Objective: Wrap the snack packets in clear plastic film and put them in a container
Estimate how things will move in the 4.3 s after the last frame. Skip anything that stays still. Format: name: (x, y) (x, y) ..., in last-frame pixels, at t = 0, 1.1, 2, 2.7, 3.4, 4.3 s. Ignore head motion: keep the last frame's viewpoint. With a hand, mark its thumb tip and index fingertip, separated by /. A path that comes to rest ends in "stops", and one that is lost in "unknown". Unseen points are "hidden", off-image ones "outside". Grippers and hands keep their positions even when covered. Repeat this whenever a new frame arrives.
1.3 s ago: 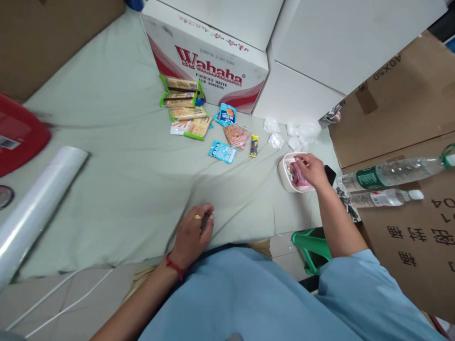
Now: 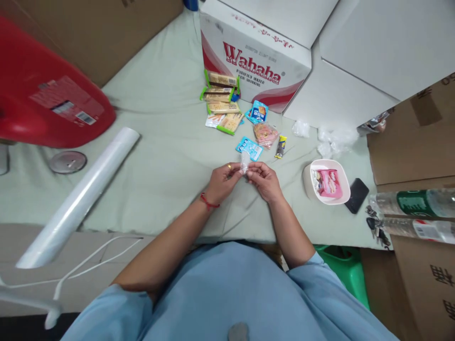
clear plastic film sheet: (245, 164) (248, 168) (252, 171) (256, 167) (243, 159) (243, 157)
left hand: (244, 172)/(245, 169) (248, 175)/(241, 177) (247, 175)/(242, 176) (239, 165)/(233, 168) (229, 158)/(222, 160) (227, 154)/(213, 154)
right hand: (247, 173)/(249, 167) (255, 174)/(256, 177) (259, 174)/(262, 176) (264, 171)/(268, 172) (259, 174)/(263, 175) (259, 170)/(258, 169)

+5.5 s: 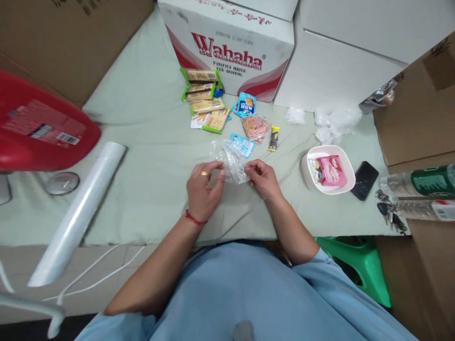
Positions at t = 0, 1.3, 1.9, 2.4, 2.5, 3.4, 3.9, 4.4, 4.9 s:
clear plastic film sheet: (230, 161) (229, 161) (226, 176) (212, 177) (212, 176) (215, 179) (208, 174) (219, 184) (222, 199)
left hand: (226, 173)/(222, 165) (196, 168)/(195, 171) (192, 173)/(191, 175) (165, 168)/(162, 173) (171, 169)/(168, 174) (167, 171)/(164, 177) (145, 174)/(146, 181) (220, 219)/(231, 215) (206, 200)/(201, 202)
right hand: (243, 168)/(246, 170) (258, 166)/(259, 163) (246, 177)/(241, 173) (250, 171)/(252, 170) (247, 174)/(249, 168) (249, 176)/(243, 162) (257, 169)/(259, 150) (248, 172)/(248, 166) (232, 192)/(224, 193)

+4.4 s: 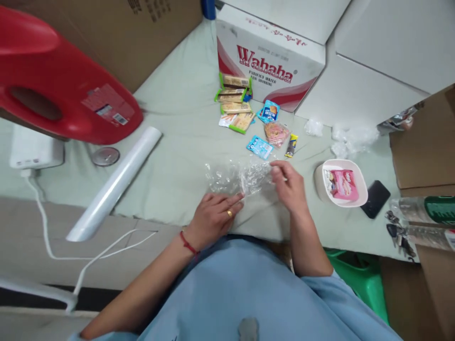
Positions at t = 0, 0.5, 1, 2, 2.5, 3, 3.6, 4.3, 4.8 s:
clear plastic film sheet: (239, 178) (238, 192) (254, 191) (248, 193) (249, 205) (244, 181) (249, 188) (242, 183) (241, 171)
left hand: (234, 211)/(245, 209) (225, 191)/(219, 193) (228, 174)/(227, 178) (210, 182)/(213, 182) (217, 193)/(220, 193) (214, 184)/(214, 181) (220, 179)/(229, 179) (240, 183)/(245, 171) (232, 174)/(229, 160)
right hand: (269, 170)/(267, 165) (249, 188)/(241, 187) (284, 193)/(282, 191) (303, 175)/(303, 168) (251, 178)/(251, 179) (264, 147)/(265, 152) (260, 147)/(258, 151) (244, 140)/(242, 142) (243, 220)/(236, 200)

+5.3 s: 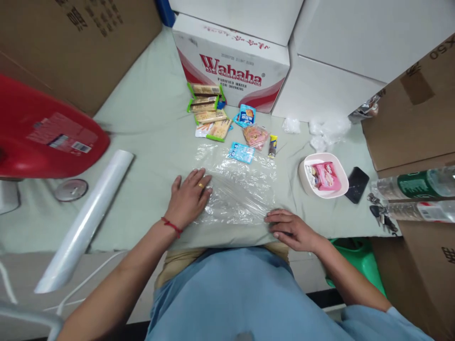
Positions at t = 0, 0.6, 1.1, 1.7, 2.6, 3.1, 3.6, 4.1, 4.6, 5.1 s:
clear plastic film sheet: (235, 185) (233, 189) (229, 194) (229, 196) (236, 194) (237, 194) (232, 191) (228, 190) (228, 185) (225, 186)
orange-pink snack packet: (255, 137) (255, 137) (255, 137) (261, 139) (261, 133) (247, 155) (226, 186) (226, 190) (236, 186) (227, 187)
left hand: (208, 188)/(210, 177) (205, 193)/(206, 175) (204, 195)/(207, 178) (204, 194)/(207, 180) (204, 194)/(206, 180) (203, 192)/(202, 175) (205, 191)/(205, 176) (204, 191)/(203, 173) (204, 191)/(200, 170) (194, 193)/(190, 173)
right hand: (274, 235)/(265, 231) (268, 139)/(268, 139) (254, 137)/(264, 135) (264, 141)/(268, 147) (263, 134)/(264, 128) (247, 160)/(243, 145) (226, 200)/(223, 174) (228, 199)/(221, 179) (234, 192)/(229, 176) (237, 201)/(231, 181)

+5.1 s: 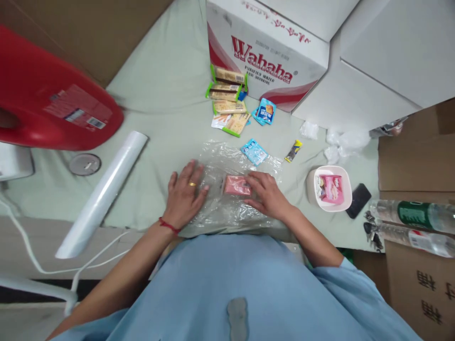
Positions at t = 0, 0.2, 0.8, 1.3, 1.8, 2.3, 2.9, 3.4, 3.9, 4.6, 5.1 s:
clear plastic film sheet: (236, 186) (236, 187) (241, 173) (239, 172) (241, 173) (237, 173) (231, 182) (237, 183) (246, 185) (248, 187) (227, 183)
orange-pink snack packet: (237, 186) (240, 185) (240, 185) (240, 185) (242, 184) (242, 184) (236, 180) (236, 182) (241, 183) (242, 185) (227, 184)
left hand: (205, 187)/(204, 166) (189, 207)/(203, 189) (201, 176)/(202, 178) (202, 194)/(209, 184) (234, 193)/(246, 183) (236, 193)/(246, 183) (221, 193)/(233, 189) (214, 176)/(207, 176) (243, 197)/(246, 186) (237, 202)/(247, 186) (225, 212)/(235, 201)
right hand: (245, 202)/(243, 182) (261, 229)/(257, 212) (275, 196)/(273, 199) (271, 186)/(270, 190) (272, 167)/(269, 170) (241, 154)/(239, 155) (240, 193)/(230, 187) (235, 198)/(223, 188) (247, 215)/(238, 211) (265, 186)/(269, 190) (218, 179)/(226, 175)

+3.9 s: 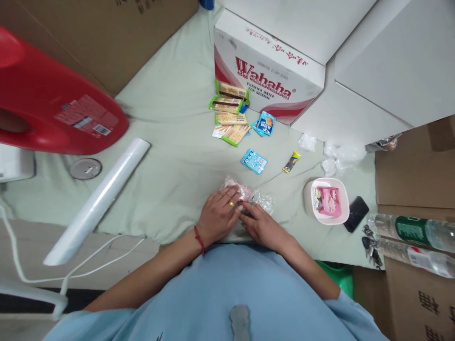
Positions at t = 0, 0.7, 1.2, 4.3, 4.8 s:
clear plastic film sheet: (243, 194) (245, 197) (224, 191) (330, 192) (330, 192)
orange-pink snack packet: (238, 192) (239, 195) (224, 192) (330, 192) (330, 192)
clear plastic film sheet: hidden hidden hidden (335, 162) (257, 190)
left hand: (240, 206)/(244, 195) (233, 211)/(245, 195) (221, 221)/(232, 210) (253, 234)/(246, 250) (254, 196)/(245, 195)
right hand: (243, 225)/(234, 221) (263, 196)/(266, 200) (216, 187)/(224, 183) (335, 164)/(336, 168) (259, 200)/(262, 201)

